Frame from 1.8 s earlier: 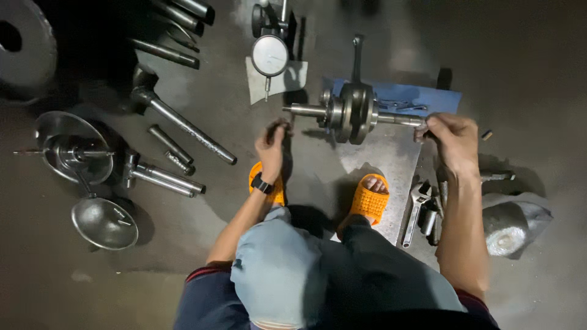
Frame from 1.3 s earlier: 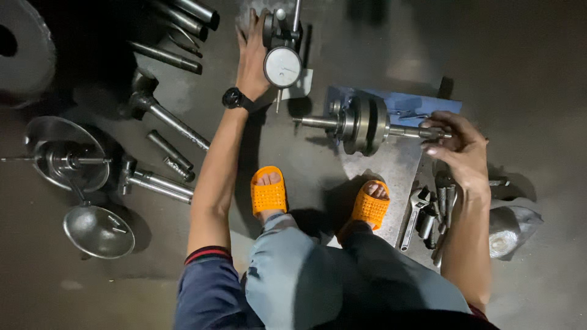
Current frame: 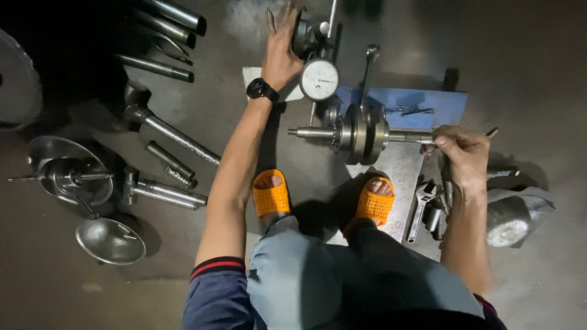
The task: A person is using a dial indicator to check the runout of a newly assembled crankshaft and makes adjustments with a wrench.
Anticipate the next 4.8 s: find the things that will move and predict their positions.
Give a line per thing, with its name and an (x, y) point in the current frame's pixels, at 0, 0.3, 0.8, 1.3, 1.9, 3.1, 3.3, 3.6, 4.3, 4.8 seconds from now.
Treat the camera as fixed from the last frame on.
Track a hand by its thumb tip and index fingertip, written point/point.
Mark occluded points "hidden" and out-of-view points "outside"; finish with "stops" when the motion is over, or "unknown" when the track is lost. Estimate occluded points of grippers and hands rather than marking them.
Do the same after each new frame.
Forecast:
left hand: (303, 50)/(301, 3) (311, 52)/(302, 3) (310, 51)/(304, 5) (319, 50)/(304, 5) (318, 54)/(304, 7) (324, 54)/(304, 6) (319, 51)/(304, 5) (321, 52)/(303, 4) (300, 136)/(285, 114) (316, 141)/(305, 160)
right hand: (437, 146)/(432, 148) (434, 141)/(431, 152) (436, 145)/(433, 144) (434, 151)/(436, 139) (456, 143)/(458, 145) (434, 155)/(437, 139) (446, 148)/(431, 130) (453, 143)/(432, 142) (444, 154)/(441, 120) (420, 158)/(426, 140)

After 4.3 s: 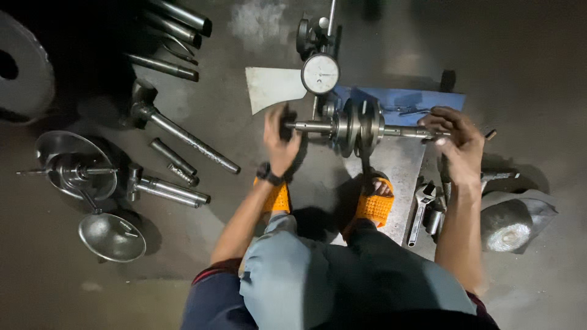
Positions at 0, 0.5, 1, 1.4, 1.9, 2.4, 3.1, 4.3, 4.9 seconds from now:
steel crankshaft with connecting rod: (358, 128) (358, 130) (385, 205) (469, 217) (485, 158) (541, 124) (430, 202) (377, 149) (376, 149)
left hand: (299, 131)/(285, 110) (315, 137)/(303, 155) (331, 167)/(359, 173) (552, 226)/(537, 230) (286, 182)/(285, 156) (170, 211)/(170, 196) (386, 200)/(384, 193) (335, 158)/(335, 158) (338, 178)/(337, 165)
right hand: (437, 147)/(435, 115) (415, 152)/(421, 134) (417, 233)/(408, 212) (500, 196)/(469, 163) (485, 166)/(493, 161) (532, 133)/(547, 124) (427, 239)/(468, 163) (407, 158)/(407, 154) (462, 158)/(450, 141)

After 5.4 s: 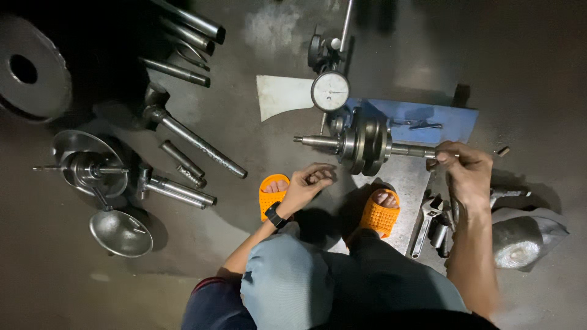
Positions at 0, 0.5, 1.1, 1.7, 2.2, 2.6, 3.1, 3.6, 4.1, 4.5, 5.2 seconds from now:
left hand: (331, 186)/(334, 172) (330, 182)/(333, 172) (317, 156)/(309, 168) (339, 65)/(314, 18) (337, 67)/(318, 19) (331, 65)/(318, 19) (337, 61)/(317, 20) (320, 64)/(318, 19) (313, 154)/(309, 154) (327, 176)/(328, 168) (325, 176)/(329, 171)
right hand: (436, 159)/(434, 162) (437, 166)/(436, 153) (438, 161)/(436, 163) (431, 168)/(436, 154) (452, 160)/(431, 170) (433, 164)/(435, 156) (443, 164)/(434, 146) (432, 166)/(436, 158) (455, 163)/(440, 142) (439, 157)/(438, 156) (456, 159)/(440, 148)

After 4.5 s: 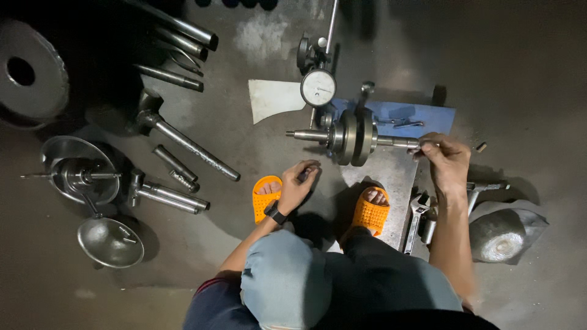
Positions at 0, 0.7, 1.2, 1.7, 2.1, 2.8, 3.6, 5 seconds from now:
steel crankshaft with connecting rod: (353, 138) (354, 138) (354, 137) (353, 138) (353, 137) (368, 190) (510, 167) (378, 171)
left hand: (318, 172)/(319, 165) (316, 173)/(319, 168) (317, 174)/(319, 169) (317, 175)/(319, 169) (317, 172)/(319, 168) (325, 188)/(330, 173) (328, 207)/(328, 183) (332, 179)/(331, 175)
right hand: (422, 148)/(420, 147) (436, 148)/(422, 140) (417, 148)/(419, 148) (422, 155)/(421, 134) (432, 149)/(422, 140) (426, 204)/(440, 217) (512, 180)/(531, 169) (410, 186)/(416, 176)

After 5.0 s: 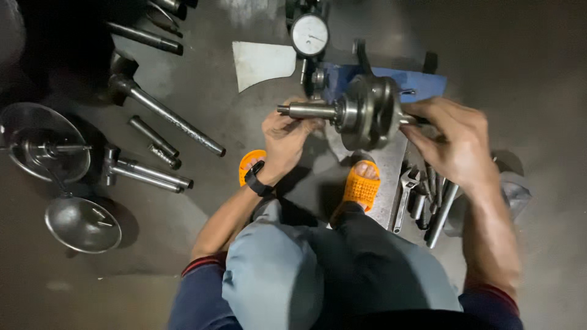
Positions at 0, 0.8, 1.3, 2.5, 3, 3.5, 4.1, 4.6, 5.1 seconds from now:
steel crankshaft with connecting rod: (367, 113) (347, 94) (344, 93) (344, 93) (345, 93) (343, 95) (344, 93) (343, 94) (342, 103)
left hand: (319, 123)/(318, 119) (306, 107)/(307, 107) (306, 139)/(307, 134) (306, 142)/(308, 137) (306, 140)/(308, 136) (305, 141)/(307, 138) (305, 141)/(307, 138) (306, 122)/(303, 131) (303, 117)/(287, 114)
right hand: (401, 130)/(407, 117) (375, 104)/(375, 94) (422, 102)/(412, 119) (404, 106)/(407, 107) (402, 116)/(416, 91) (421, 100)/(412, 106) (411, 112)/(416, 88) (422, 102)/(414, 93) (404, 120)/(417, 107)

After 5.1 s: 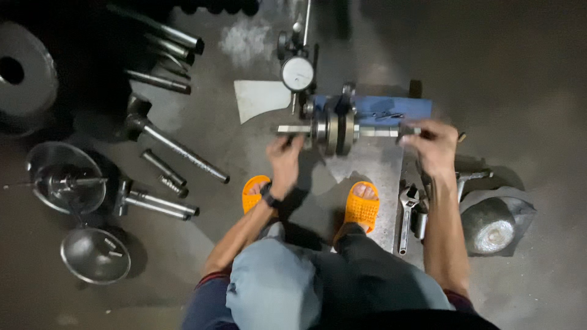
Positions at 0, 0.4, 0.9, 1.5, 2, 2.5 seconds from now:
steel crankshaft with connecting rod: (335, 129) (387, 165) (335, 14) (370, 63) (407, 167) (342, 122)
left hand: (299, 144)/(286, 142) (403, 148)/(414, 136) (116, 227)/(107, 205) (167, 206)/(173, 197) (367, 164)/(359, 156) (308, 136)/(307, 134)
right hand: (393, 143)/(404, 131) (400, 175)/(391, 147) (347, 25)/(356, 12) (362, 71)/(383, 38) (406, 205)/(442, 136) (371, 131)/(369, 122)

